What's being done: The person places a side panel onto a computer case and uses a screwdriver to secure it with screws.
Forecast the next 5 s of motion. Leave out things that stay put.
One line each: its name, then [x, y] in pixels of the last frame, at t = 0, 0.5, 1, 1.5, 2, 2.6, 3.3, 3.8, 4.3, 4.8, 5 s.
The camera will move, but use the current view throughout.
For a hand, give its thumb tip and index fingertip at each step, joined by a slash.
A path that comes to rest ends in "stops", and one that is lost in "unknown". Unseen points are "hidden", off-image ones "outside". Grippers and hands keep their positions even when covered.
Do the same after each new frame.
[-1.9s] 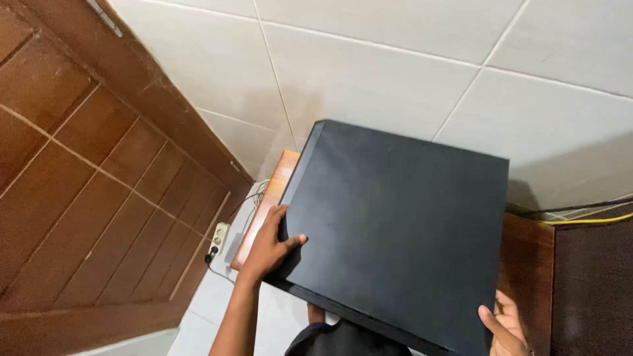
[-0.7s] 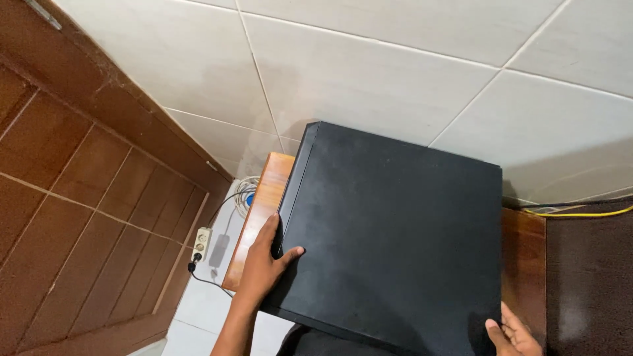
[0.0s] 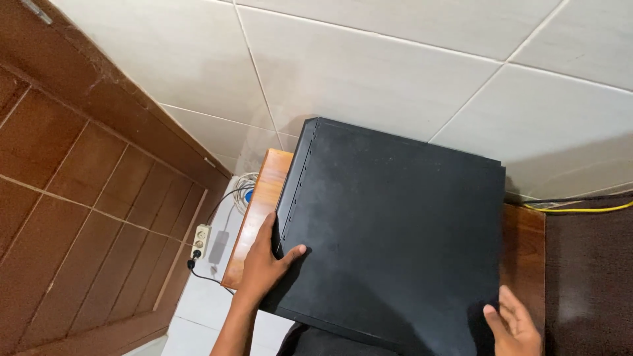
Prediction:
black computer case: [383, 237] [383, 237] [383, 237] [383, 237] [383, 237] [383, 237] [383, 237] [383, 237] [378, 241] [354, 241] [354, 239]
black side panel: [395, 233] [391, 233] [388, 236] [393, 238] [391, 236] [388, 236] [385, 238] [383, 241] [387, 239] [360, 240] [360, 238]
left hand: [304, 245]/[271, 213] [299, 245]/[274, 212] [297, 243]/[270, 211] [308, 247]/[272, 209] [280, 288]/[255, 252] [288, 297]/[250, 244] [282, 294]/[254, 244] [304, 251]/[267, 211] [310, 241]/[274, 194] [278, 247]/[242, 205] [281, 245]/[245, 204]
right hand: [487, 304]/[503, 289] [488, 273]/[500, 257] [483, 257]/[496, 239] [489, 218]/[500, 201] [490, 304]/[493, 290] [490, 300]/[492, 292] [487, 300]/[484, 302] [484, 299]/[493, 287] [468, 240]/[473, 225] [452, 243]/[441, 221] [470, 237]/[445, 220]

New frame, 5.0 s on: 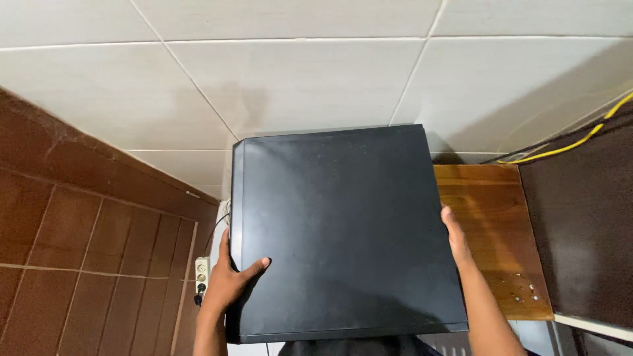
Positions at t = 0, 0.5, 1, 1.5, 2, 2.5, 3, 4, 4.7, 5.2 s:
green-handled screwdriver: hidden [448, 247] [547, 268] [503, 273] [515, 271] [532, 271] [525, 280] [518, 271] [474, 288] [485, 313]
small silver screw: hidden hidden hidden hidden hidden hidden hidden hidden [414, 281] [429, 291]
left hand: [268, 259]/[225, 228] [300, 251]/[289, 222] [424, 317]/[419, 279] [419, 317]/[410, 282] [419, 319]/[410, 284] [419, 315]/[411, 284] [419, 313]/[412, 285] [466, 304]/[466, 279] [413, 287]/[412, 285] [427, 295]/[428, 290]
right hand: [447, 206]/[423, 195] [450, 262]/[454, 244] [537, 282]/[546, 275] [504, 291]/[506, 280] [514, 291]/[519, 275] [529, 288]/[531, 275] [529, 301]/[526, 288] [486, 285]/[504, 280] [479, 304]/[468, 285] [488, 330]/[473, 301]

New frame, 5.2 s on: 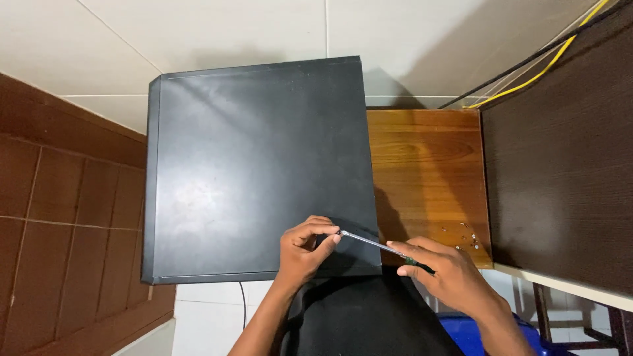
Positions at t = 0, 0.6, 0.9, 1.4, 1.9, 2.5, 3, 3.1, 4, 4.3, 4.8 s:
green-handled screwdriver: [400, 255] [408, 259] [411, 277] [390, 249] [428, 197] [433, 130] [414, 112] [410, 112] [419, 96] [418, 98] [426, 96]
small silver screw: [340, 232] [354, 241] [359, 249] [370, 214] [418, 149] [402, 101] [369, 96] [366, 95] [365, 92] [365, 93] [369, 97]
left hand: [339, 237]/[339, 232] [353, 247]/[356, 243] [357, 251]/[361, 248] [368, 221]/[378, 209] [360, 74]/[346, 56] [359, 76]/[347, 59] stops
right hand: [400, 272]/[390, 244] [417, 277]/[401, 254] [413, 292]/[404, 272] [399, 263]/[383, 242] [433, 203]/[423, 188] [435, 139]/[431, 126] [416, 119]/[405, 109] [414, 120]/[404, 109] [415, 103]/[408, 94] [418, 103]/[407, 99] [424, 106]/[414, 96]

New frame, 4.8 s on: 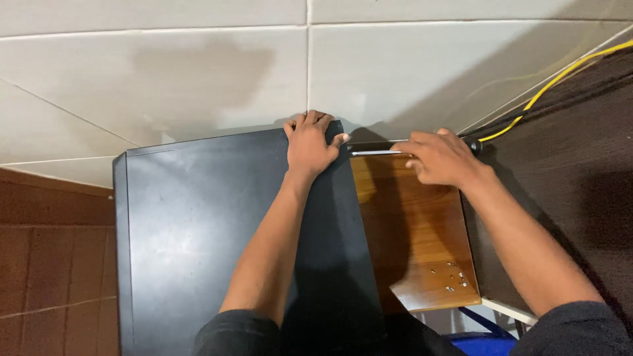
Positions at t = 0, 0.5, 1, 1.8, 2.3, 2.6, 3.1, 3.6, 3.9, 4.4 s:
green-handled screwdriver: [408, 152] [403, 151] [397, 161] [385, 175] [407, 198] [416, 198] [395, 193] [397, 169] [393, 165] [400, 148]
small silver screw: [352, 153] [350, 152] [346, 153] [356, 145] [389, 136] [399, 132] [373, 148] [352, 153] stops
left hand: [345, 136]/[333, 122] [343, 135]/[330, 119] [352, 152]/[337, 128] [351, 178]/[341, 133] [356, 171]/[341, 139] [353, 172]/[340, 139] stops
right hand: [407, 162]/[396, 151] [408, 159]/[402, 150] [395, 169]/[390, 161] [391, 184]/[383, 170] [419, 193]/[392, 190] [428, 194]/[401, 192] [403, 196]/[388, 186] [401, 174]/[391, 165] [399, 172]/[389, 162] [407, 144]/[394, 144]

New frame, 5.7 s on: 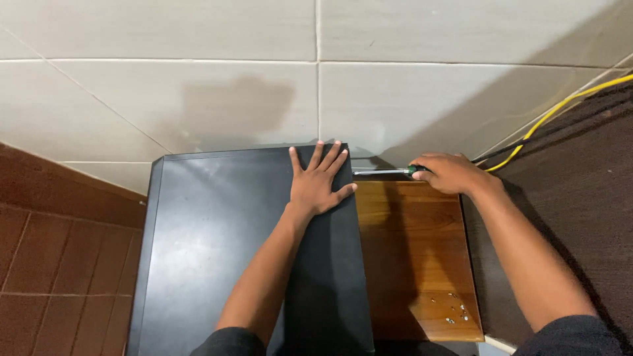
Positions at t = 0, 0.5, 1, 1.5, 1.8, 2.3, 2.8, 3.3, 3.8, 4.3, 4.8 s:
left hand: [355, 187]/[345, 152] [357, 189]/[342, 151] [355, 189]/[342, 151] [356, 190]/[343, 151] [356, 190]/[342, 151] [355, 190]/[342, 151] [356, 189]/[343, 151] [356, 189]/[343, 151] [354, 184]/[354, 169] stops
right hand: [415, 172]/[412, 169] [413, 189]/[417, 164] [415, 179]/[418, 172] [423, 189]/[421, 168] [418, 179]/[416, 169] [413, 190]/[415, 167] [420, 181]/[423, 168] [417, 187]/[418, 165] [420, 171]/[415, 163] [419, 183]/[421, 165] [417, 172]/[412, 168]

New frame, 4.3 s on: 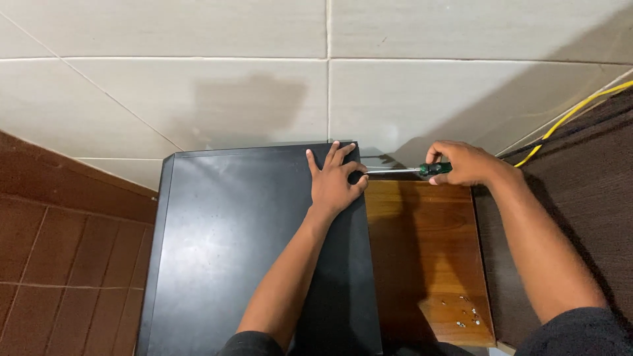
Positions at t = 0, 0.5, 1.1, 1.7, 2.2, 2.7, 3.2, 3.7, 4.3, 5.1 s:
right hand: [432, 183]/[434, 165] [430, 173]/[425, 168] [435, 188]/[435, 166] [428, 184]/[429, 171] [438, 181]/[437, 166] [436, 188]/[436, 156] [438, 174]/[435, 170] [442, 185]/[441, 162] [438, 193]/[435, 165] [435, 196]/[433, 180]

